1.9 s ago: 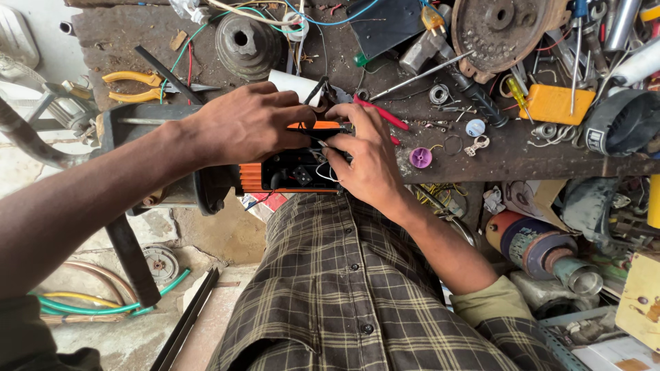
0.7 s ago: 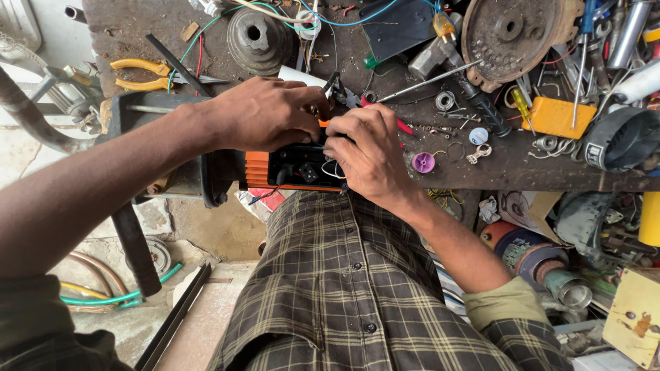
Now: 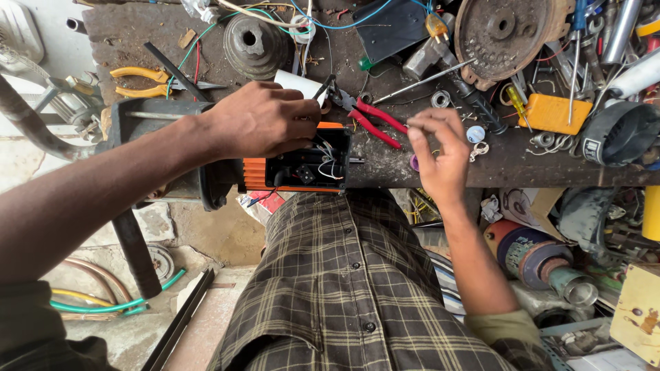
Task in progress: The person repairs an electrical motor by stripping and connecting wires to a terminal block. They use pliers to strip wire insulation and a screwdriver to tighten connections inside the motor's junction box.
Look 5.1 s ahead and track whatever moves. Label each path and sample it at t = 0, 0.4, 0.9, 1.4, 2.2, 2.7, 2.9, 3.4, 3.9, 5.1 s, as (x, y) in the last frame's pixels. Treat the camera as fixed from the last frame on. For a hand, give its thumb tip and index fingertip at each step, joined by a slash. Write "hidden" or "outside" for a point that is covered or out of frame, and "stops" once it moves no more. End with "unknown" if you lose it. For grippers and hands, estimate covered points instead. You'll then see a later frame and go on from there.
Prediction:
red-handled pliers: (366, 115) (366, 115) (365, 111) (410, 162) (384, 176) (382, 177) (387, 175) (387, 173) (390, 169) (309, 154)
thin motor lead wires: (325, 155) (325, 155) (330, 156) (326, 158) (325, 156) (326, 156) (326, 154) (329, 155) (330, 153) (250, 179)
left hand: (308, 149)/(308, 132) (303, 146)/(319, 130) (308, 141)/(316, 128) (307, 138)/(310, 131) (313, 137)/(313, 122) (312, 135)/(315, 119) (310, 134)/(318, 119) (313, 137)/(317, 126) (313, 138)/(314, 126) (228, 177)/(230, 162)
right hand: (409, 131)/(409, 122) (406, 145)/(407, 137) (365, 136)/(378, 119) (414, 185)/(435, 177) (392, 197)/(411, 189) (391, 203)/(409, 188) (398, 194)/(413, 183) (400, 192)/(416, 177) (397, 195)/(416, 179) (325, 160)/(326, 151)

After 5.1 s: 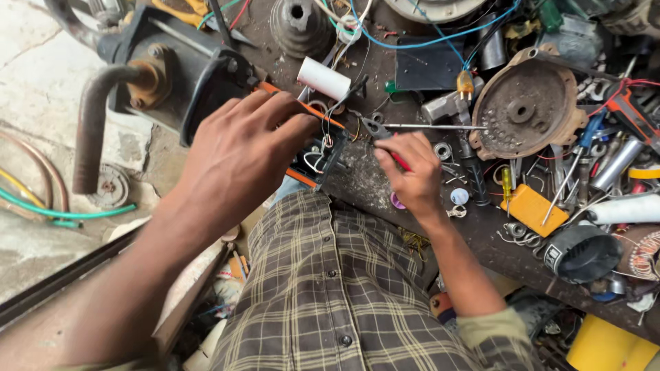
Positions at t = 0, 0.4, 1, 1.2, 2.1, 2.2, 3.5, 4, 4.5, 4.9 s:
red-handled pliers: (387, 142) (346, 116) stops
thin motor lead wires: (320, 149) (292, 138) (297, 130) (296, 129) (297, 125) (298, 125) (298, 125) (300, 121) (298, 125) (285, 123)
left hand: (299, 141)/(306, 127) (294, 139)/(299, 117) (297, 138)/(296, 127) (299, 141)/(298, 125) (305, 138)/(304, 119) (304, 137)/(306, 122) (303, 133)/(307, 118) (308, 128)/(303, 116) (293, 140)/(293, 109) (303, 136)/(295, 120)
right hand: (376, 153)/(380, 144) (311, 144)/(315, 126) (323, 127)/(328, 120) (325, 119)/(333, 106) (314, 131)/(314, 126) (315, 131)/(315, 123) (319, 130)/(314, 125) (317, 133)/(317, 119) (323, 131)/(323, 120) (301, 133)/(299, 121)

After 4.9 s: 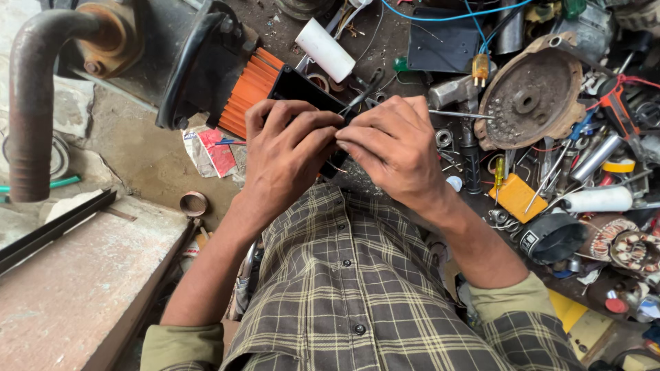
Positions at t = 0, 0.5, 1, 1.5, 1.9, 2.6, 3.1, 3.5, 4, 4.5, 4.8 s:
thin motor lead wires: (337, 137) (346, 136) (340, 136) (338, 130) (339, 123) (331, 129) (327, 125) (328, 133) (338, 126) (334, 128) (324, 122)
left hand: (338, 145)/(336, 127) (339, 135)/(335, 127) (337, 134)/(330, 122) (332, 132)/(326, 121) (331, 131)/(327, 121) (325, 134)/(325, 121) (327, 131)/(326, 117) (329, 130)/(324, 119) (328, 127)/(325, 120) (327, 125)/(324, 117) (324, 130)/(323, 121)
right hand: (340, 143)/(343, 131) (359, 137)/(362, 128) (348, 132)/(350, 121) (341, 121)/(350, 114) (347, 120)/(357, 111) (338, 141)/(344, 135) (330, 140)/(338, 132) (331, 139)/(339, 119) (352, 128)/(354, 117) (342, 137)/(345, 125) (325, 125)/(332, 116)

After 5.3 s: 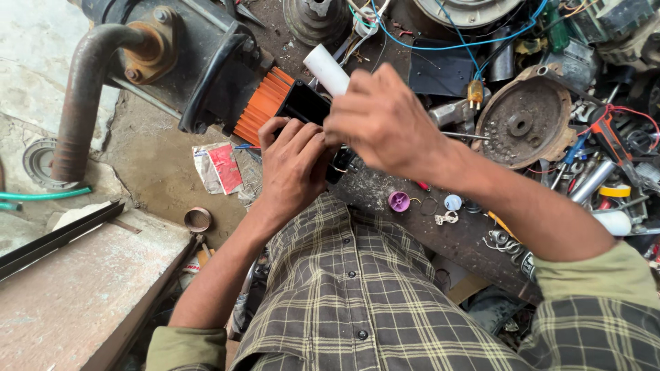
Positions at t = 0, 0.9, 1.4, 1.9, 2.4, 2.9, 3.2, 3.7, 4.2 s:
white cylindrical capacitor: (327, 70) (327, 70) (327, 70) (327, 70) (327, 70) (327, 70) (333, 71) (350, 65) (350, 65)
thin motor lead wires: (334, 145) (340, 140) (344, 135) (350, 136) (350, 141) (343, 149) (345, 144) (349, 142) (350, 140)
left hand: (332, 147)/(332, 137) (337, 150)/(334, 141) (338, 149)/(335, 143) (338, 150)/(334, 145) (337, 148)/(332, 140) (334, 149)/(333, 140) (318, 107)/(322, 91) (341, 147)/(345, 125) (345, 143)/(344, 137)
right hand: (332, 139)/(337, 132) (336, 129)/(343, 119) (348, 121)/(356, 111) (353, 124)/(361, 115) (370, 134)/(378, 124) (355, 169)/(360, 157) (369, 144)/(374, 135) (359, 133)/(367, 125) (355, 148)/(358, 127)

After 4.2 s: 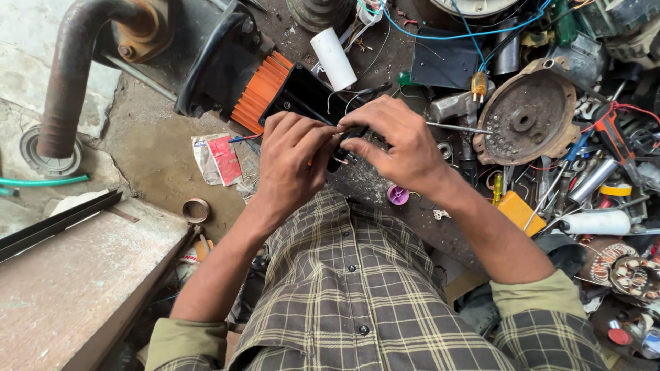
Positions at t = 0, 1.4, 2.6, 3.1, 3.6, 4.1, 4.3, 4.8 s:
thin motor lead wires: (338, 135) (324, 133) (333, 137) (340, 133) (345, 130) (348, 133) (351, 135) (347, 129)
left hand: (334, 139)/(333, 133) (318, 107)/(303, 112) (324, 155)/(321, 147) (339, 142)/(344, 117) (341, 135)/(346, 120) stops
right hand: (343, 143)/(347, 122) (319, 127)/(329, 122) (349, 152)/(357, 133) (351, 145)/(361, 130) (351, 136)/(356, 124) (354, 143)/(354, 135) (353, 141)/(359, 131) (351, 130)/(356, 120)

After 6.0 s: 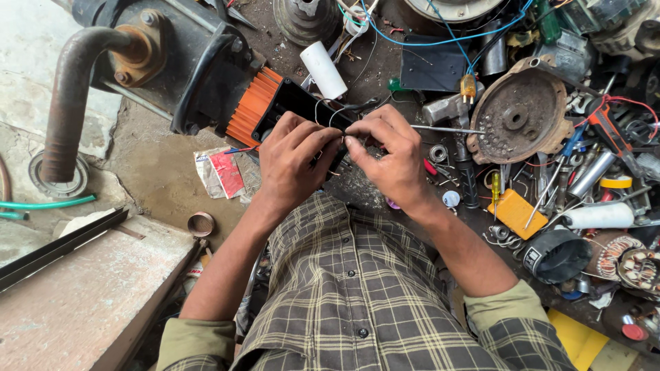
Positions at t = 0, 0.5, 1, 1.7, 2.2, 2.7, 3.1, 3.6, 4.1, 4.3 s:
thin motor lead wires: (343, 136) (341, 137) (342, 140) (347, 139) (349, 138) (348, 135) (348, 139) (343, 143) (345, 143) (346, 151)
left hand: (337, 143)/(338, 133) (335, 143)/(336, 130) (337, 154)/(336, 142) (340, 145)/(341, 132) (343, 144)/(341, 132) (341, 144)/(343, 133) (342, 147)/(341, 136) (341, 148)/(339, 136) (339, 151)/(336, 141) (342, 159)/(339, 149)
right hand: (348, 144)/(351, 132) (345, 147)/(347, 133) (346, 137)/(348, 128) (350, 144)/(354, 140) (357, 139)/(360, 132) (353, 142)/(357, 133) (353, 145)/(354, 133) (346, 151)/(349, 143) (351, 149)/(355, 141) (353, 154)/(354, 146)

